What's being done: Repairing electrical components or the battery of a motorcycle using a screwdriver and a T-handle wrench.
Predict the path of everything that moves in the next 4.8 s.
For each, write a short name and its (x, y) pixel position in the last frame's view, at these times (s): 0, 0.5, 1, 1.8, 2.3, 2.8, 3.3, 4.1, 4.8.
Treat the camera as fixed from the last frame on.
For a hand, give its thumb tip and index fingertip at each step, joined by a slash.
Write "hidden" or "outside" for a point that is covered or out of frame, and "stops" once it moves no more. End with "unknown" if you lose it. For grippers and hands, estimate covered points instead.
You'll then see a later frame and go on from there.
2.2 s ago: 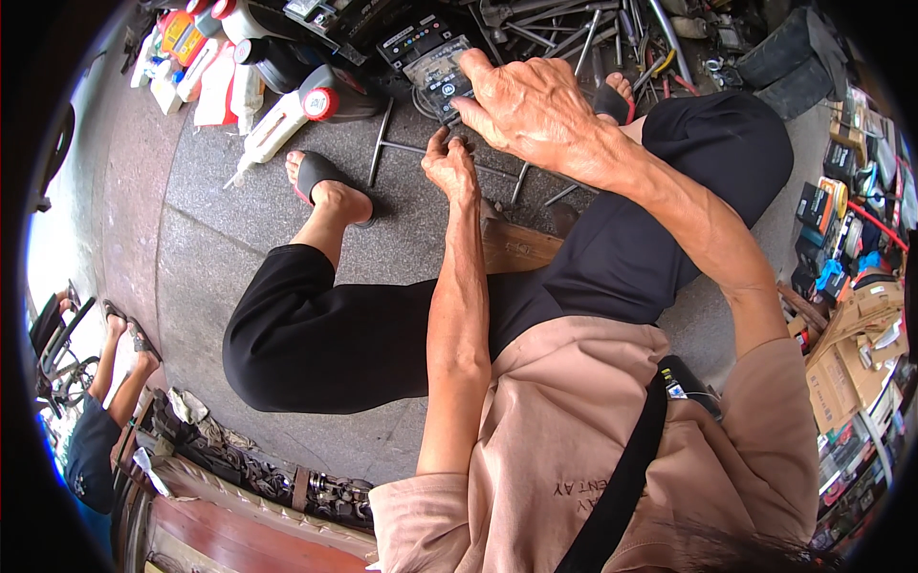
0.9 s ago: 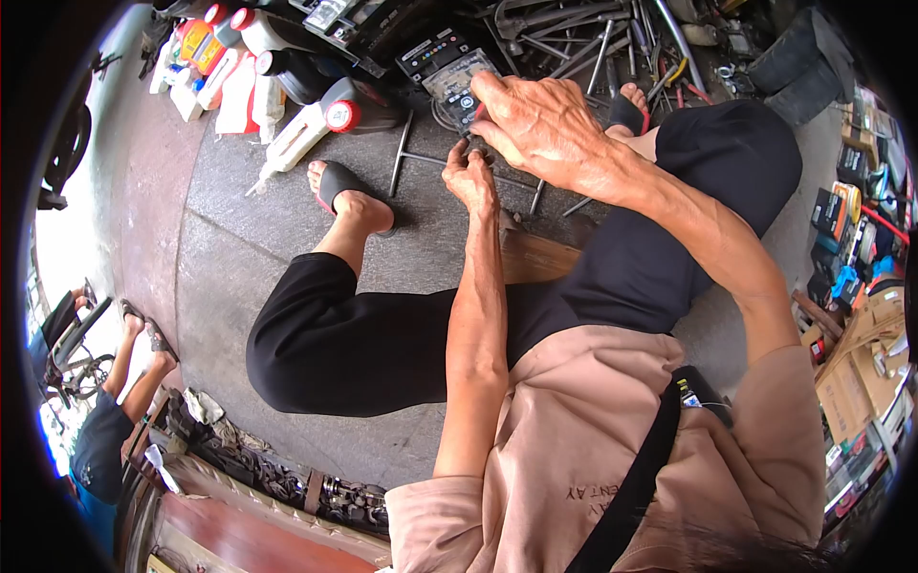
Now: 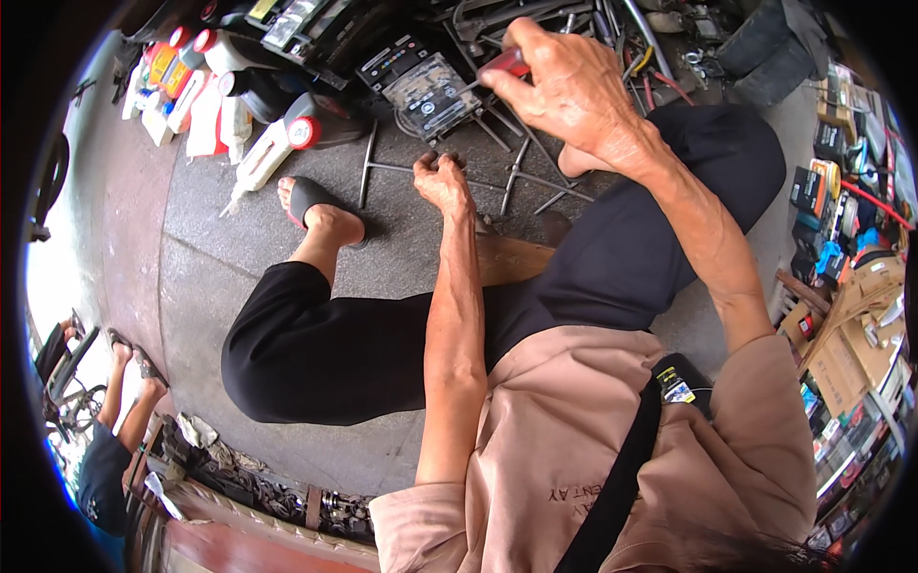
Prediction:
red-handled screwdriver: (495, 69) (542, 88) (541, 87) (524, 90) (517, 107) (510, 102) (512, 99) (509, 98) (517, 92)
left hand: (445, 159)/(439, 153) (502, 150)/(498, 123) (487, 137)/(476, 118) (489, 136)/(476, 115) (507, 140)/(490, 120) (493, 151)/(485, 119) (488, 149)/(479, 116) (489, 152)/(484, 118) (492, 154)/(486, 120)
right hand: (493, 77)/(521, 54) (551, 93)/(579, 84) (543, 97)/(572, 90) (541, 100)/(548, 82) (515, 119)/(542, 101) (514, 112)/(536, 95) (527, 104)/(545, 86) (526, 107)/(542, 80) (520, 87)/(538, 67)

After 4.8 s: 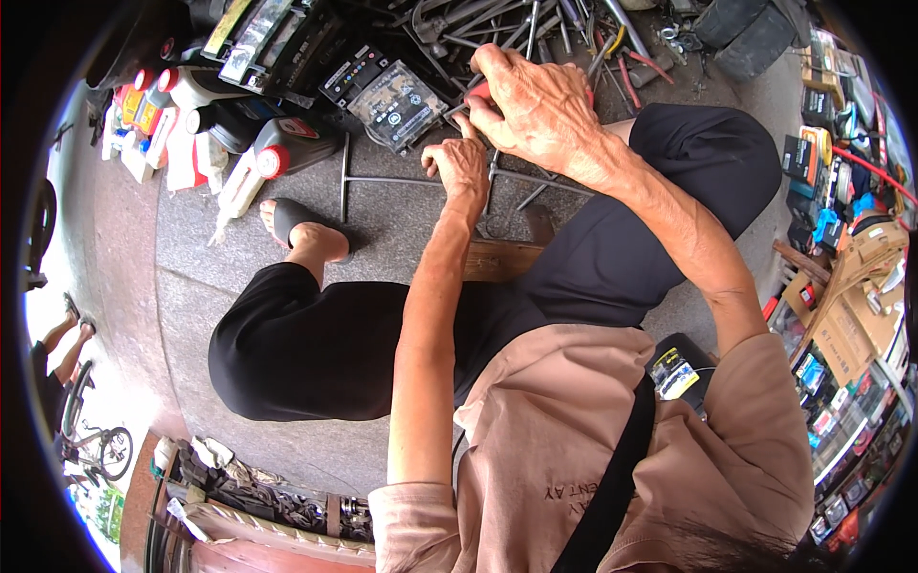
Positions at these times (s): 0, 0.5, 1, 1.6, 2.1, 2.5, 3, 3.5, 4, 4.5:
left hand: (465, 156)/(455, 122) (466, 151)/(457, 119) (464, 151)/(456, 118) (464, 156)/(455, 119) (467, 151)/(459, 117) (463, 151)/(452, 118) (467, 165)/(460, 162) (468, 161)/(456, 146) (464, 151)/(454, 119) (464, 156)/(455, 120)
right hand: (474, 92)/(491, 68) (477, 98)/(498, 78) (479, 101)/(493, 74) (474, 104)/(487, 77) (477, 108)/(488, 79) (467, 101)/(487, 76) (468, 102)/(493, 79) (473, 116)/(491, 88) (470, 103)/(484, 78) (480, 105)/(495, 81)

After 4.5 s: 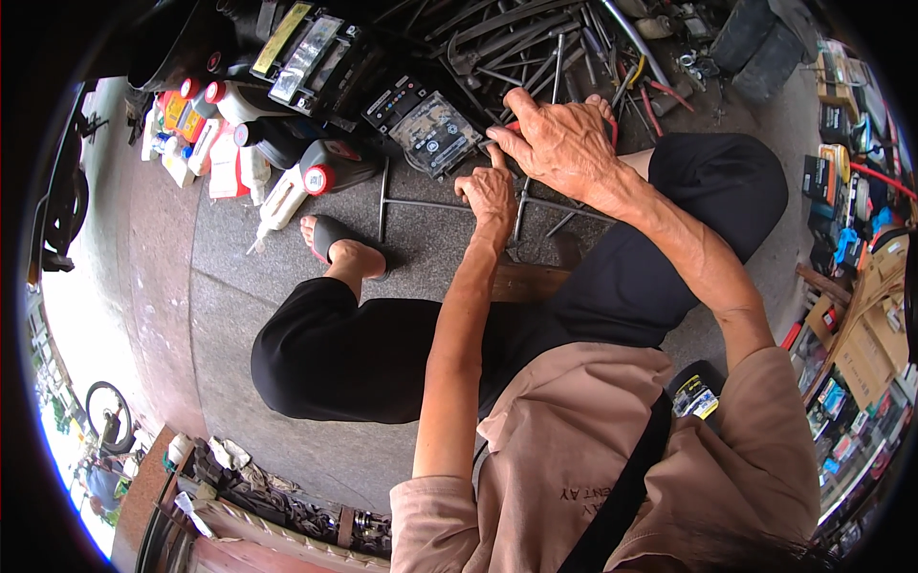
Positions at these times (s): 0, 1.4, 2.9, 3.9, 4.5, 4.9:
red-handled screwdriver: (506, 129) (495, 122) (244, 103) (410, 136) (416, 160) (383, 155)
dusty black motorcycle battery: (426, 129) (426, 129) (426, 129) (426, 129) (409, 109) (396, 97)
left hand: (498, 182)/(489, 148) (499, 189)/(481, 148) (207, 74)/(282, 65) (442, 90)/(417, 137) (380, 132)/(418, 140) (351, 132)/(392, 130)
right hand: (513, 137)/(526, 114) (498, 133)/(503, 110) (433, 165)/(451, 94) (465, 144)/(499, 92) (403, 131)/(430, 74) (361, 103)/(409, 82)

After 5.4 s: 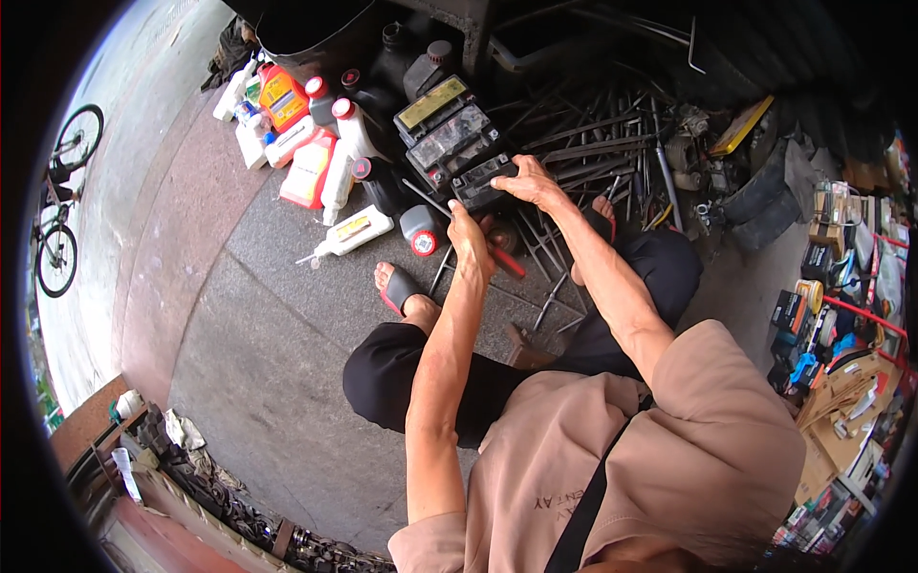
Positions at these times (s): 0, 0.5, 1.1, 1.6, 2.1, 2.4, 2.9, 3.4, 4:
red-handled screwdriver: (463, 226) (461, 229) (479, 222) (490, 199) (447, 147) (473, 155) (543, 119) (560, 132) (737, 164)
dusty black motorcycle battery: (485, 183) (477, 182) (472, 179) (479, 166) (482, 175) (484, 181) (487, 190) stops
left hand: (452, 201)/(481, 210) (447, 199)/(478, 207) (454, 187)/(476, 193) (450, 154)/(476, 158) (434, 123)/(469, 120) (435, 122)/(486, 111) (321, 118)/(358, 104) (270, 187)/(302, 145) (313, 179)/(338, 158)
right hand: (494, 185)/(512, 167) (485, 182)/(500, 160) (479, 178)/(500, 162) (519, 183)/(519, 155) (529, 174)/(538, 164) (526, 178)/(535, 146) (540, 119)/(561, 92) (551, 114)/(569, 66) (716, 165)/(772, 143)

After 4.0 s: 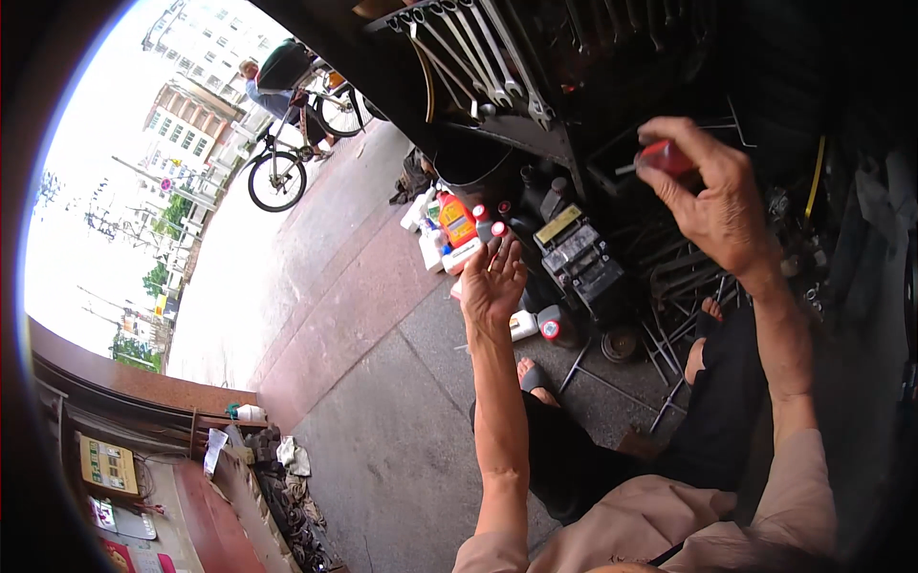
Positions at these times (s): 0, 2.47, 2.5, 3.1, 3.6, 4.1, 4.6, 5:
red-handled screwdriver: (650, 159) (687, 248) (692, 246) (698, 249) (703, 246) (695, 256) (710, 289) (693, 301)
left hand: (479, 245)/(496, 237) (716, 507)/(730, 494) (717, 505)/(731, 491) (710, 483)/(725, 470) (705, 472)/(722, 460) (556, 344)/(551, 335) (530, 354)/(522, 336) (532, 355)/(526, 335)
right hand: (648, 169)/(650, 133) (697, 248)/(697, 232) (698, 248)/(698, 233) (703, 258)/(704, 238) (710, 249)/(709, 232) (714, 255)/(716, 244) (716, 312)/(723, 309) (698, 318)/(709, 310)

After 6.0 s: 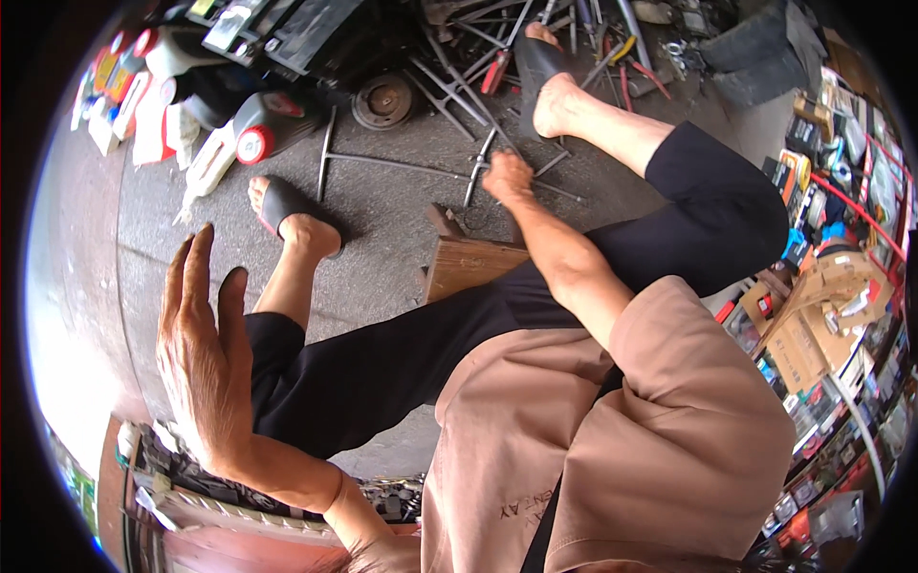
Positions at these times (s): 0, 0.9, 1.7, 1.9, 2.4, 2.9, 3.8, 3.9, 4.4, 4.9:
metal T-handle wrench: (509, 172) (519, 90) outside stops
metal T-handle wrench: (548, 166) (548, 166) (548, 166) (532, 181) (531, 186) (555, 243) hidden hidden hidden hidden
left hand: (229, 275)/(208, 228) (252, 240)/(225, 197) (269, 234)/(238, 190) (265, 240)/(239, 200) (279, 225)/(252, 197) (283, 108)/(254, 101) outside outside (224, 5)/outside outside
right hand: (491, 172)/(496, 161) (482, 52)/(488, 69) (512, 147)/(518, 138) (511, 153)/(517, 148) (507, 148)/(514, 146) (516, 86)/(512, 103) unknown

